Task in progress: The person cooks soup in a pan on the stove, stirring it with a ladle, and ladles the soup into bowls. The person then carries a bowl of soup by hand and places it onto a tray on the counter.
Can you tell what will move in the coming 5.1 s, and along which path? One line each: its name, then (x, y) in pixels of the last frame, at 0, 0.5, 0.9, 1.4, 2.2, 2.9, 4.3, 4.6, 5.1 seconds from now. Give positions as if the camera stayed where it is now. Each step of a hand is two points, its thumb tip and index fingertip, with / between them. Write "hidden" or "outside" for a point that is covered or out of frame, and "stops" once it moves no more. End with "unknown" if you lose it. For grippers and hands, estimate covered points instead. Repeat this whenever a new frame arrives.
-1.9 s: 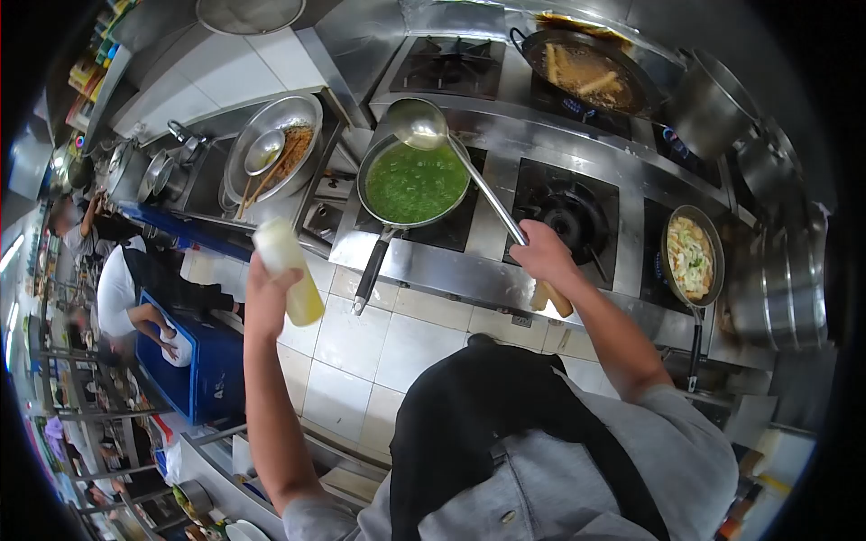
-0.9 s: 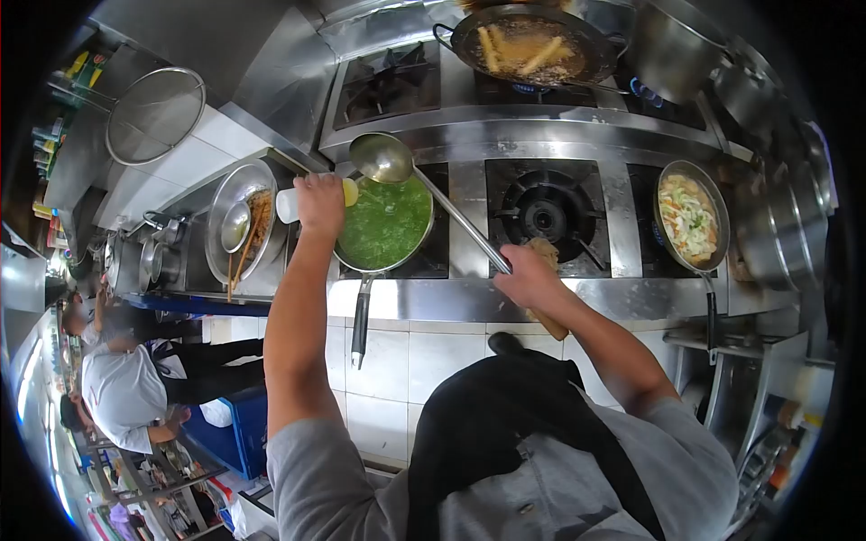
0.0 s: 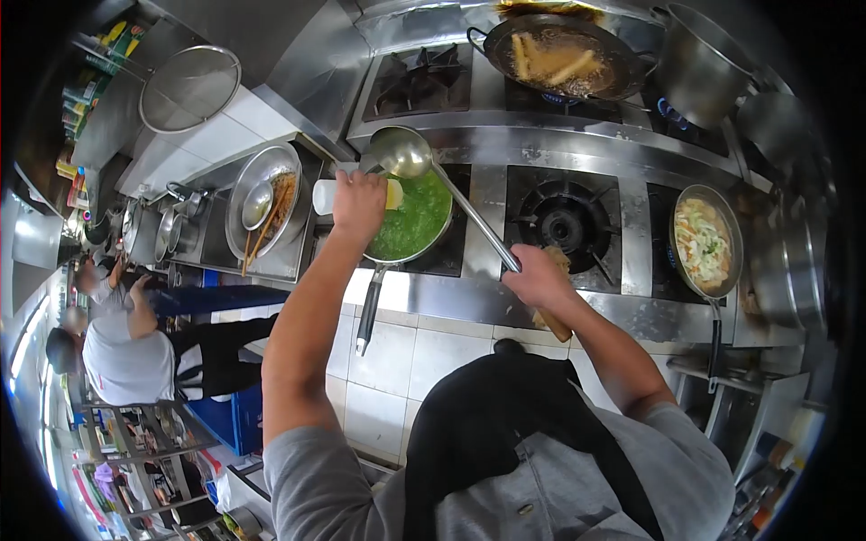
steel ladle with wooden handle: (457, 196) (462, 194) (455, 208) (427, 232) (383, 244) (361, 273) (440, 208) (436, 225) (405, 256)
squeeze bottle of yellow oil: (356, 196) (318, 194) (310, 240) (287, 332) hidden hidden hidden hidden hidden
left hand: (374, 197)/(374, 186) (336, 188)/(335, 182) (318, 234)/(317, 222) (292, 330)/(261, 316) unknown
right hand: (510, 275)/(517, 271) (514, 274)/(521, 270) (509, 283)/(517, 279) (473, 286)/(481, 288) (399, 281)/(409, 281) (421, 343)/(416, 328) (498, 278)/(504, 268) (478, 279)/(483, 273) (447, 317)/(461, 320)

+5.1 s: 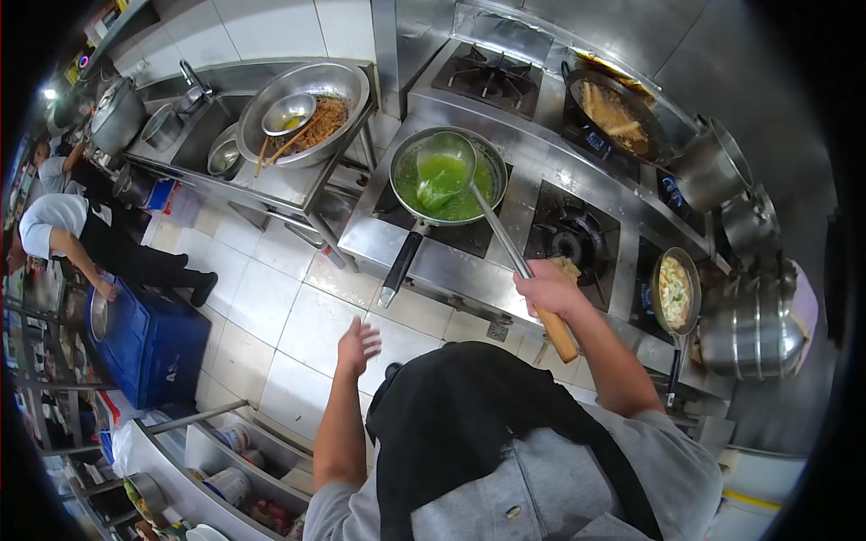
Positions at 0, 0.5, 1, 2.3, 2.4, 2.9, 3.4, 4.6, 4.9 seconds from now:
steel ladle with wooden handle: (487, 212) (507, 182) (482, 190) (502, 227) (499, 221) (501, 221) (503, 222) (531, 184) (516, 200)
left hand: (356, 316)/(371, 325) (371, 293)/(380, 296) (416, 267)/(421, 274) outside outside unknown
right hand: (513, 281)/(522, 288) (547, 249)/(548, 244) (540, 243)/(539, 238) (511, 279)/(517, 263) (496, 268)/(501, 258) (477, 258)/(491, 259) (507, 301)/(515, 298) (550, 268)/(554, 268) (533, 272)/(539, 275)

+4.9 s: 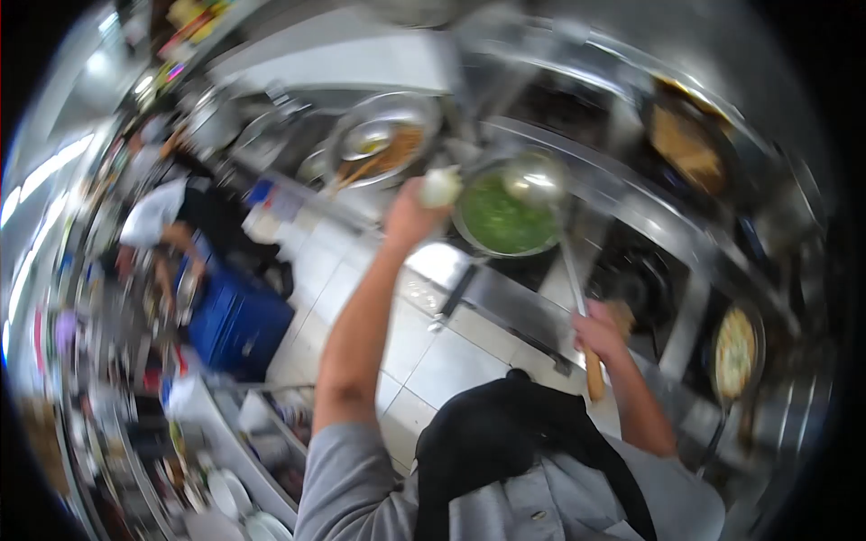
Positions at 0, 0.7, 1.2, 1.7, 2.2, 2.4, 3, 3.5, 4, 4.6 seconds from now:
steel ladle with wooden handle: (563, 239) (491, 232) (477, 230) (554, 239) (556, 218) (547, 214) (550, 217) (551, 222) (537, 219) (535, 221)
squeeze bottle of yellow oil: (436, 189) outside hidden hidden hidden hidden hidden hidden hidden hidden
right hand: (571, 314)/(577, 318) (485, 265)/(489, 278) (496, 291)/(498, 290) (558, 334)/(570, 332) (576, 299)/(583, 294) (564, 298)/(573, 293) (563, 304)/(573, 299) (560, 308)/(572, 305) (552, 306)/(564, 304) (552, 308)/(564, 306)

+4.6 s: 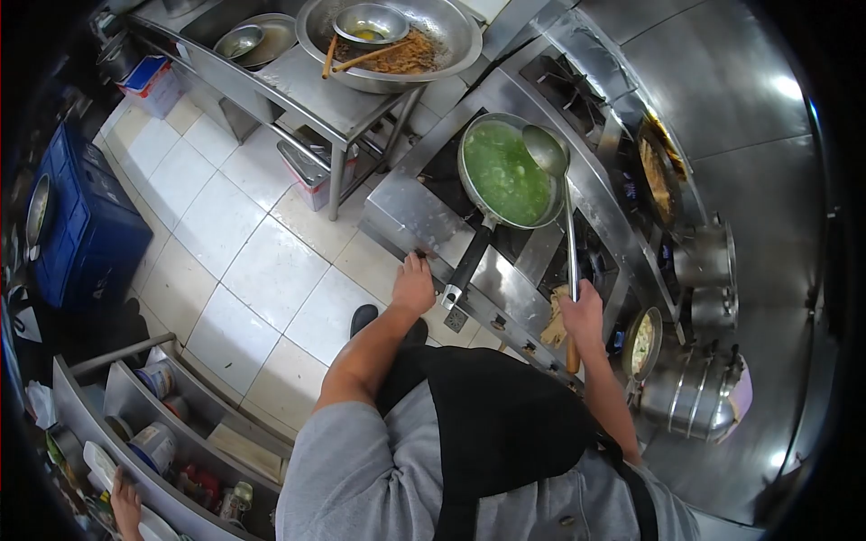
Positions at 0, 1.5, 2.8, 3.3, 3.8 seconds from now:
steel ladle with wooden handle: (567, 206) (572, 203) (568, 202) (562, 247) (583, 229)
left hand: (425, 287)/(418, 255) (360, 320)/(355, 320) (477, 257)/(480, 272) stops
right hand: (568, 296)/(575, 294) (569, 283)/(577, 272) (569, 286)/(576, 284) (554, 350)/(556, 352) (562, 311)/(567, 305)

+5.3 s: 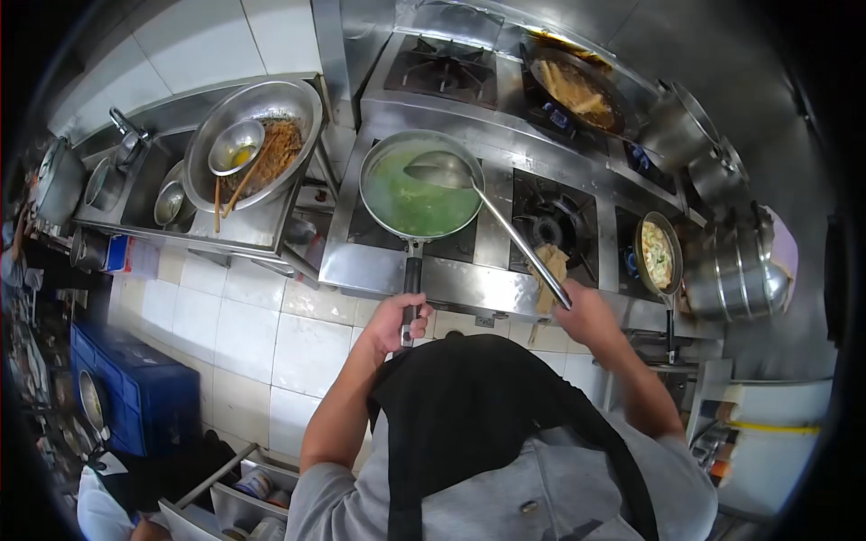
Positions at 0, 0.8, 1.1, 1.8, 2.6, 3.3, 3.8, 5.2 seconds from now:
steel ladle with wooden handle: (487, 206) (473, 212) (468, 231) (483, 209) (487, 219) (420, 474) outside outside
black-handled pan of green soup: (421, 185) (425, 185) (422, 185) (421, 189) (406, 248) (351, 482) outside outside
left hand: (421, 293)/(419, 302) (425, 290)/(418, 305) (424, 290)/(420, 303) (420, 286)/(421, 298) (473, 382)/(459, 384) (478, 520)/(472, 526) outside outside
right hand: (559, 307)/(563, 299) (498, 288)/(506, 284) (498, 297)/(505, 305) (522, 308)/(530, 304) (580, 290)/(580, 280) (522, 469)/(525, 459) outside (432, 535)/(428, 533)

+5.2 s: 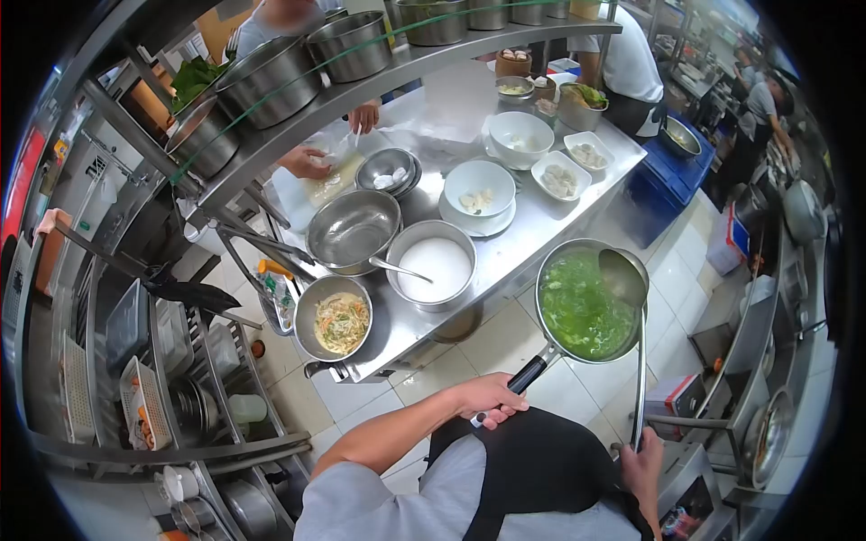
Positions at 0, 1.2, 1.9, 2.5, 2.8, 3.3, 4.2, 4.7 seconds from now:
steel ladle with wooden handle: (641, 338) (657, 372) (653, 375) (648, 374) (649, 379) (651, 391) (641, 378) (638, 363)
black-handled pan of green soup: (590, 302) (613, 332) (613, 344) (605, 334) (609, 337) (617, 348) (603, 337) (594, 325)
left hand: (526, 406)/(513, 399) (521, 426)/(512, 413) (531, 431)/(524, 422) (525, 422)/(517, 416) (526, 423)/(520, 415) (526, 426)/(520, 416) (517, 419)/(506, 411) (514, 411)/(504, 404)
right hand: (629, 447)/(632, 444) (624, 476)/(631, 473) (615, 476)/(618, 476) (616, 472)/(620, 476) (613, 478)/(617, 480) (608, 485)/(610, 486) (604, 477)/(607, 476) (605, 465)/(608, 465)

